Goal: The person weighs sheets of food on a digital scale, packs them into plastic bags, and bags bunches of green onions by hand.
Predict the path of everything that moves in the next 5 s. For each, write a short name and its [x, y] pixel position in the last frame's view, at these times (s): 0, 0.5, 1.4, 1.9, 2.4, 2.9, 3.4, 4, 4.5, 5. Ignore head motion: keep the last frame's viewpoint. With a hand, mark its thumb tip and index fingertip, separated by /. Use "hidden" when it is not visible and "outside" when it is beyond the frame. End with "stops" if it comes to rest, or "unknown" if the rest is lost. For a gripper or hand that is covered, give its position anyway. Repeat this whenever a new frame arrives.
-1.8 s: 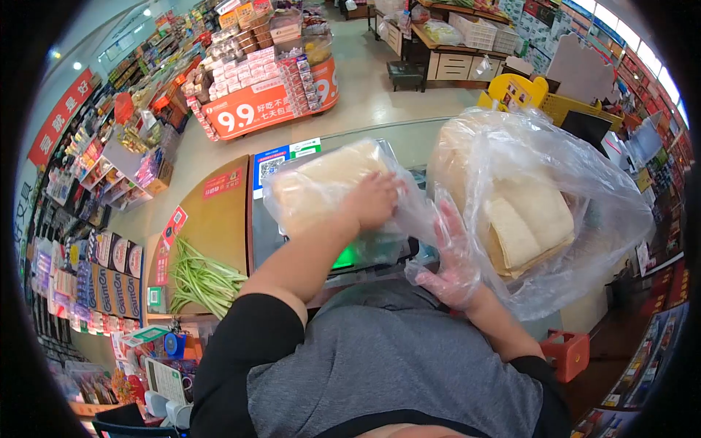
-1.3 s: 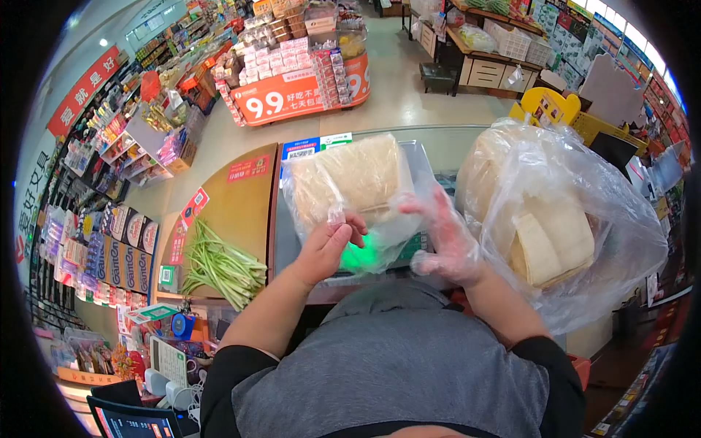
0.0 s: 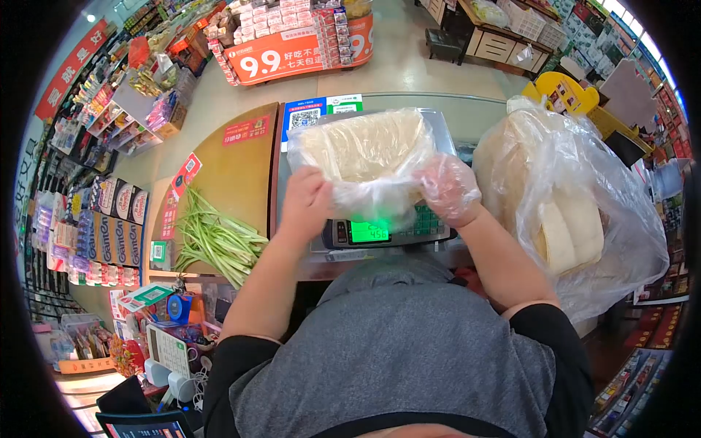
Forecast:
small clear bag of folded tofu sheets: [364, 151] [365, 146] [375, 127] [377, 162] [375, 159] [376, 162] [376, 159] [375, 159] [394, 183] [278, 145]
left hand: [330, 187]/[325, 189] [355, 167]/[349, 164] [363, 169]/[366, 188] [385, 221]/[372, 202] [378, 189]/[372, 191] [367, 207]/[361, 191] [370, 202]/[385, 190] [366, 194]/[371, 191] [358, 172]/[345, 168] [252, 171]/[262, 165]
right hand: [415, 181]/[417, 177] [378, 165]/[364, 143] [426, 164]/[416, 191] [469, 180]/[455, 202] [371, 233]/[370, 227] [368, 212]/[353, 192] [381, 209]/[378, 210] [388, 206]/[395, 207] [426, 224]/[421, 227] [354, 187]/[346, 159]

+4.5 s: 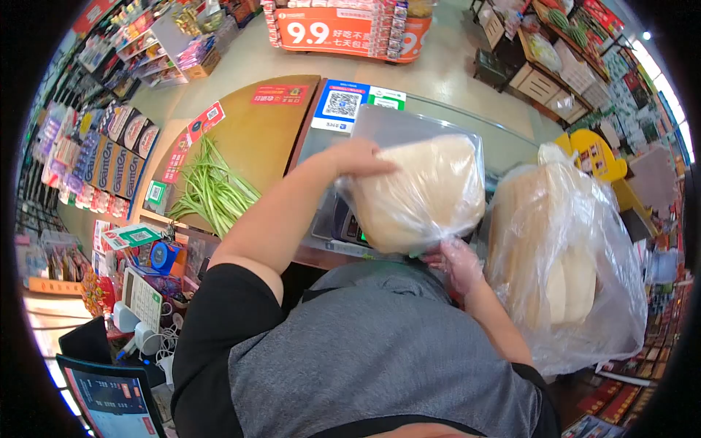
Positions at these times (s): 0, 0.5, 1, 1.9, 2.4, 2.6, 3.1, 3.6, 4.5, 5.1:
small clear bag of folded tofu sheets: [419, 194] [317, 122] [269, 130] stops
clear plastic bag: hidden hidden hidden hidden hidden [294, 324] [332, 285] [425, 280] [437, 259] [448, 274]
left hand: [391, 173]/[376, 164] [281, 139]/[292, 136] [401, 209]/[382, 196] [322, 307]/[325, 307] [301, 331]/[298, 333] [302, 330]/[299, 333] [358, 300]/[364, 289] [412, 283]/[419, 265] [426, 269]/[421, 276] [435, 288]/[437, 289]
right hand: [440, 243]/[433, 245] [396, 193]/[389, 160] [443, 112]/[398, 105] [369, 229]/[346, 256] [373, 255]/[360, 270] [381, 257]/[368, 271] [372, 303]/[356, 265] [425, 274]/[421, 262] [437, 283]/[427, 281] [457, 282]/[441, 280]

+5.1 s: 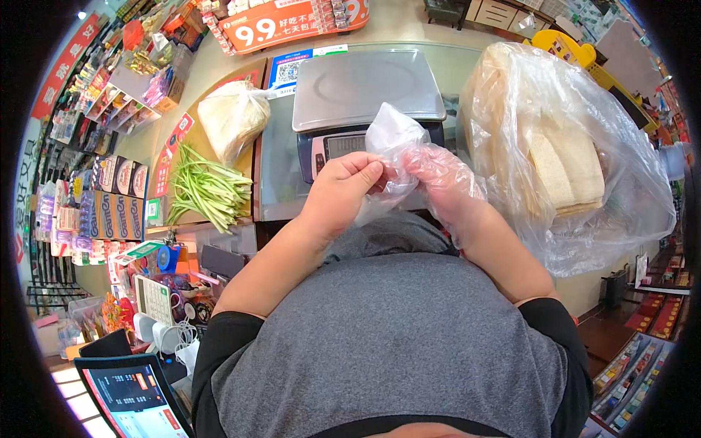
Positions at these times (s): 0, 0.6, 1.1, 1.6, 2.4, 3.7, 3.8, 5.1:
clear plastic bag: [392, 151] [348, 163] [178, 206] [147, 255] [339, 72] [366, 89] stops
clear plastic bag: hidden hidden [272, 146] [199, 185] [211, 187] stops
thick stack of tofu sheets: [564, 170] [564, 170] [564, 170] [564, 170] hidden [562, 171] [557, 174] [583, 147]
left hand: [385, 171]/[389, 173] [295, 157]/[306, 156] [102, 287]/[103, 281] [161, 311]/[165, 316] [129, 68]/[127, 45] [484, 213]/[477, 205] [482, 212]/[476, 205] [522, 81]/[520, 67]
right hand: [408, 158]/[394, 166] [366, 158]/[369, 166] [284, 68]/[288, 80] [234, 195]/[229, 193] [475, 42]/[462, 34] [555, 209]/[562, 166] [557, 202]/[561, 167] [639, 181]/[643, 160]

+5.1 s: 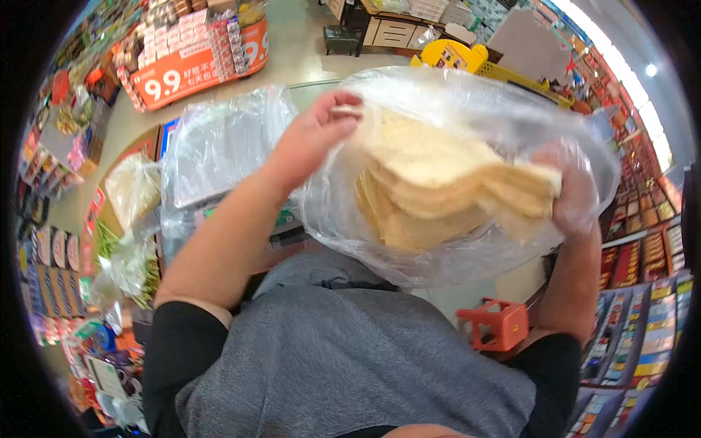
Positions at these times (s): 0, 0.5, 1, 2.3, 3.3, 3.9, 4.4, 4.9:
thick stack of tofu sheets: [449, 170] [500, 215] [146, 144] [227, 161] stops
thin stack of tofu sheets: hidden hidden hidden [400, 184] [206, 147] [200, 148] [201, 148] [210, 148]
large clear plastic bag of tofu sheets: [444, 181] [385, 163] stops
left hand: [354, 124]/[358, 104] [306, 187]/[356, 256] [93, 185]/[105, 147] [180, 203]/[178, 188] [141, 185]/[142, 181] [172, 209]/[171, 197] [171, 209]/[170, 203] [163, 196]/[159, 188]
right hand: [529, 187]/[532, 162] [670, 163]/[670, 138] [186, 108]/[194, 73] [395, 227]/[399, 208] [192, 184]/[200, 186] [182, 194]/[193, 186] [181, 194]/[193, 188] [187, 192]/[196, 190]

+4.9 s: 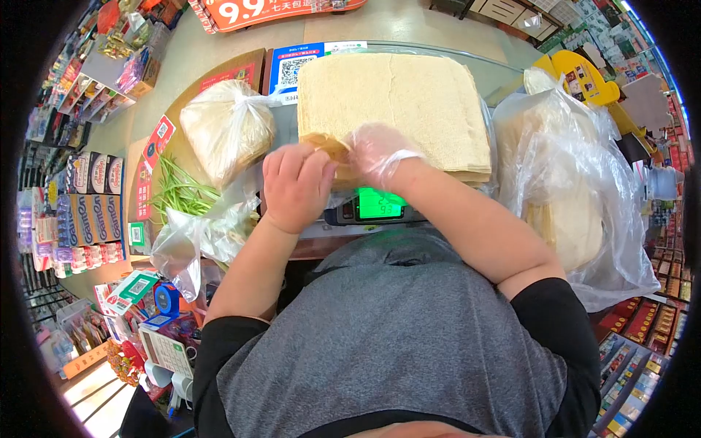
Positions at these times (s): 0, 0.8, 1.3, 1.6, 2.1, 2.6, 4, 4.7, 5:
thin stack of tofu sheets: [392, 109] hidden [635, 178] [521, 53] [388, 105] [381, 110] [576, 212] [580, 202] [578, 206]
single tofu sheet: hidden hidden hidden hidden hidden hidden hidden [588, 180] [614, 126]
left hand: [328, 165]/[328, 154] [333, 180]/[338, 154] [334, 184]/[336, 161] [327, 187]/[327, 175] [329, 184]/[323, 175] [328, 156]/[328, 147] [519, 277]/[535, 266] [551, 246]/[568, 226] [552, 247]/[563, 226]

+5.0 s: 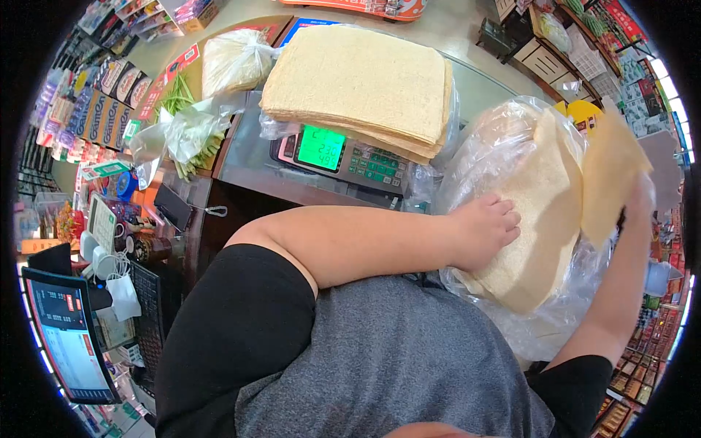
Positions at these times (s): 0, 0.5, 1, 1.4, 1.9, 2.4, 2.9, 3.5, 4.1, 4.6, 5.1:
clear plastic bag: [451, 120] [451, 120] [451, 120] [451, 120] [451, 120] [451, 120] [395, 40] [422, 72] [364, 69] [344, 66] [399, 102]
thick stack of tofu sheets: [357, 88] [357, 88] [357, 88] [357, 88] [357, 88] [361, 86] [347, 91] [407, 121] [380, 90] [355, 86] [382, 107]
single tofu sheet: [611, 170] [667, 144] outside [317, 15] [366, 45] [361, 77] [346, 81] hidden hidden hidden hidden
left hand: [490, 249]/[512, 229] [409, 116]/[411, 95] [387, 86]/[383, 87] [295, 26]/[327, 18] [336, 46]/[358, 44] [296, 50]/[287, 51] [286, 39]/[301, 48] [413, 121]/[427, 81] [350, 89]/[359, 59] [288, 82]/[321, 45] [360, 76]/[361, 61]

